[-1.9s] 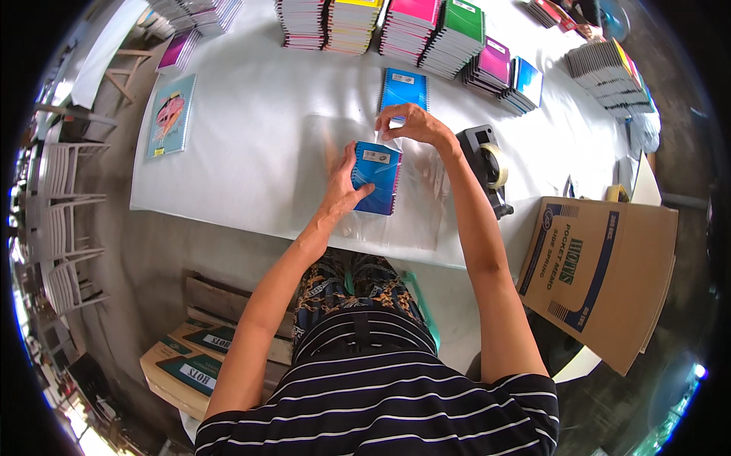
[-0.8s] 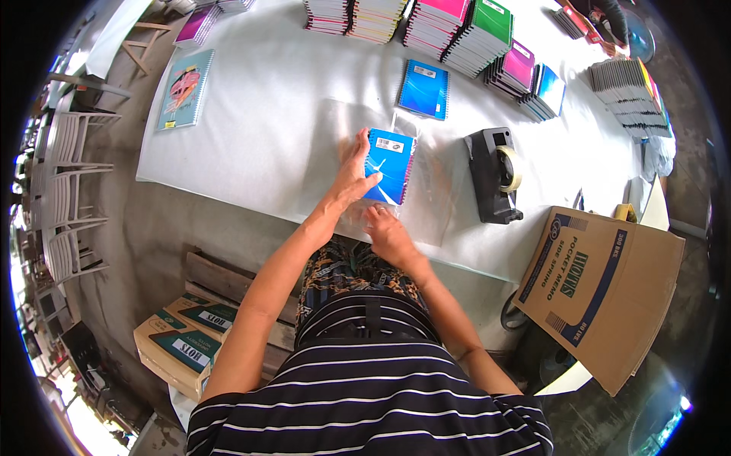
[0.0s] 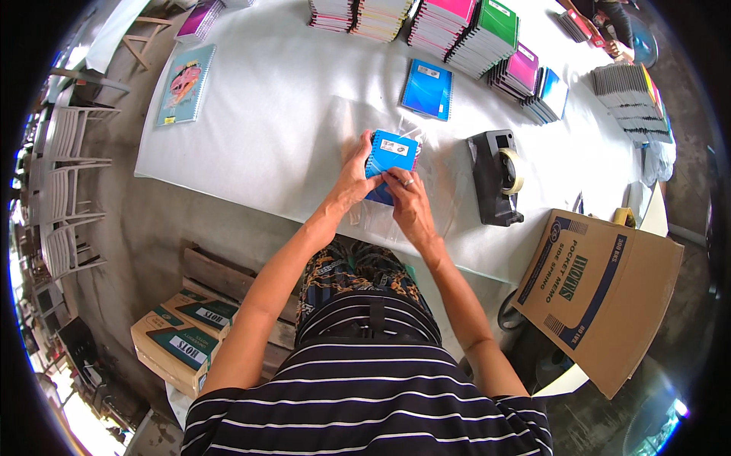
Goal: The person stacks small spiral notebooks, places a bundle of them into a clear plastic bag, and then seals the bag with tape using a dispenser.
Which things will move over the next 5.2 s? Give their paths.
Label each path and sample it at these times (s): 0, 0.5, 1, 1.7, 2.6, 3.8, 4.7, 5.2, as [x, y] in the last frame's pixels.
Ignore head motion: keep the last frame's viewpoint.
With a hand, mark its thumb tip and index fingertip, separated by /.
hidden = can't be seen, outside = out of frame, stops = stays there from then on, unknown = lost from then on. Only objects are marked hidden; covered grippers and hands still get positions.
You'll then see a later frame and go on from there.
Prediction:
left hand: [383, 176]/[369, 131] [324, 187]/[321, 158] [356, 225]/[379, 204] [389, 162]/[372, 134] [362, 167]/[391, 133] [390, 163]/[412, 166] [387, 158]/[449, 137] [375, 156]/[437, 126]
right hand: [395, 192]/[385, 176] [393, 190]/[385, 177] [378, 172]/[383, 173] [372, 177]/[385, 178] [372, 184]/[385, 188] [410, 206]/[385, 177] [490, 208]/[493, 199] [523, 224]/[519, 221]

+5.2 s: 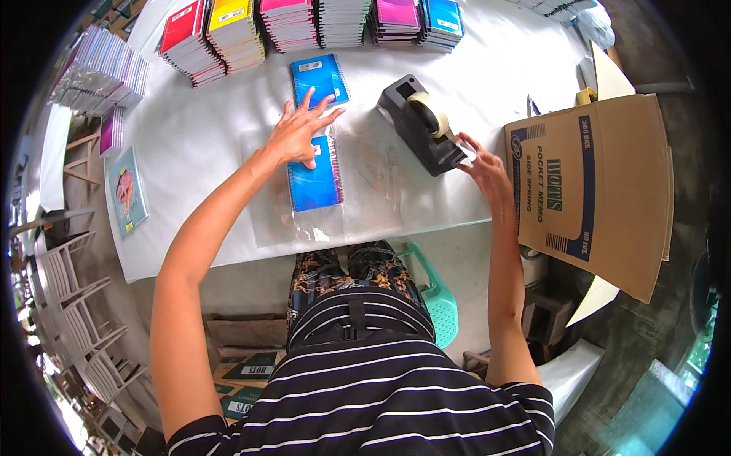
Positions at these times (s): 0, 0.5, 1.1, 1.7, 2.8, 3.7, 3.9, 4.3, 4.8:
clear plastic wrapping: [313, 177] [322, 175] [326, 177] [326, 176] [321, 173] [320, 163] [319, 163] [317, 161] [320, 167]
left hand: [305, 167]/[344, 109] [316, 164]/[350, 106] [327, 159]/[349, 101] [313, 204]/[293, 158] [301, 199]/[305, 170] [308, 184]/[314, 167] [310, 175]/[317, 161] [314, 162]/[330, 131] [301, 184]/[329, 150]
right hand: [477, 158]/[473, 157] [368, 180]/[382, 175] [327, 180]/[356, 164] [326, 205]/[356, 155] [335, 205]/[343, 165] [327, 184]/[331, 168] [333, 174]/[336, 164] [333, 162]/[341, 151] [336, 170]/[328, 158]

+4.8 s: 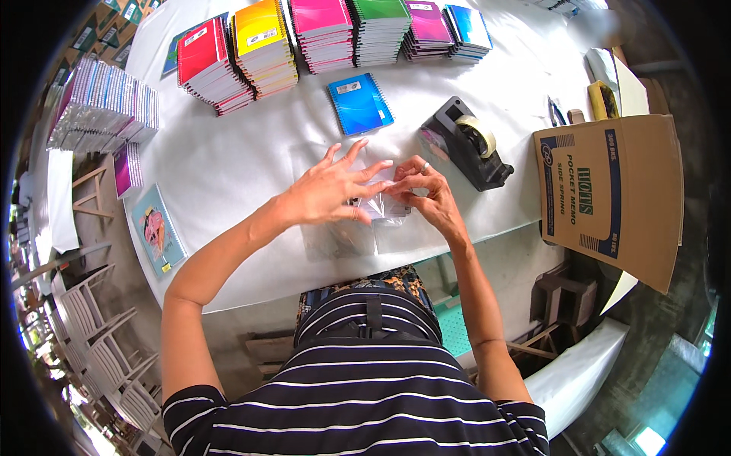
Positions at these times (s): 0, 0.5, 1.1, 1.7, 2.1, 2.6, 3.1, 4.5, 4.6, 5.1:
bundle of small spiral notebooks with blue cover: [379, 199] [381, 198] [376, 197] [383, 197] [383, 196] [383, 186] [377, 197] [380, 187] stops
clear plastic wrapping: [379, 199] [383, 200] [378, 199] [383, 197] [383, 196] [385, 189] [377, 198] [380, 187] stops
left hand: [363, 218]/[386, 181] [357, 219]/[385, 189] [350, 219]/[380, 188] [361, 215]/[388, 187] [387, 206]/[399, 168] [395, 203]/[408, 139] [387, 202]/[338, 132] [369, 210]/[376, 187] [363, 213]/[368, 189] [367, 207]/[375, 186]
right hand: [395, 201]/[387, 190] [507, 168]/[507, 161] [508, 183]/[514, 182] [387, 216]/[387, 228] [385, 216]/[388, 222] [351, 240]/[340, 233] [375, 220]/[379, 166] [410, 221]/[409, 186] [399, 222]/[398, 188] [390, 213]/[390, 191]

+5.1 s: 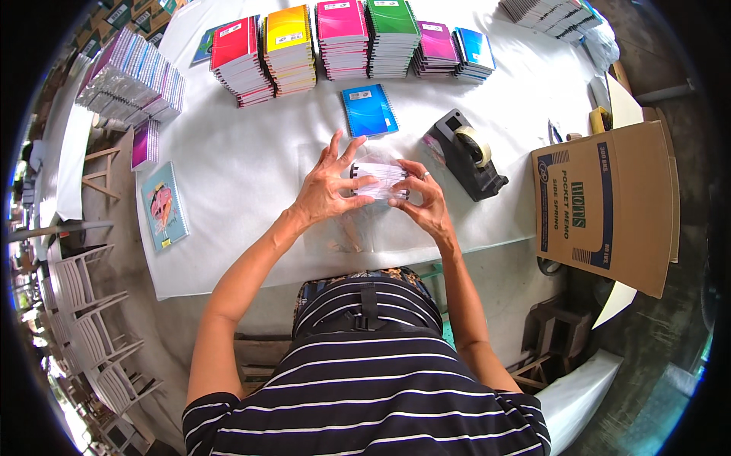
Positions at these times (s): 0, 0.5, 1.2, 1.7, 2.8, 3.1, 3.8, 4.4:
left hand: [366, 203]/[375, 183] [363, 209]/[374, 180] [367, 198]/[372, 183] [375, 186]/[386, 150] [350, 205]/[386, 182] [344, 202]/[385, 179] [362, 200]/[400, 179] [357, 205]/[389, 183]
right hand: [387, 210]/[389, 188] [379, 208]/[383, 195] [385, 201]/[388, 189] [389, 189]/[394, 179] [447, 196]/[438, 192] [493, 176]/[495, 175] [510, 203]/[513, 206] [377, 206]/[370, 218]

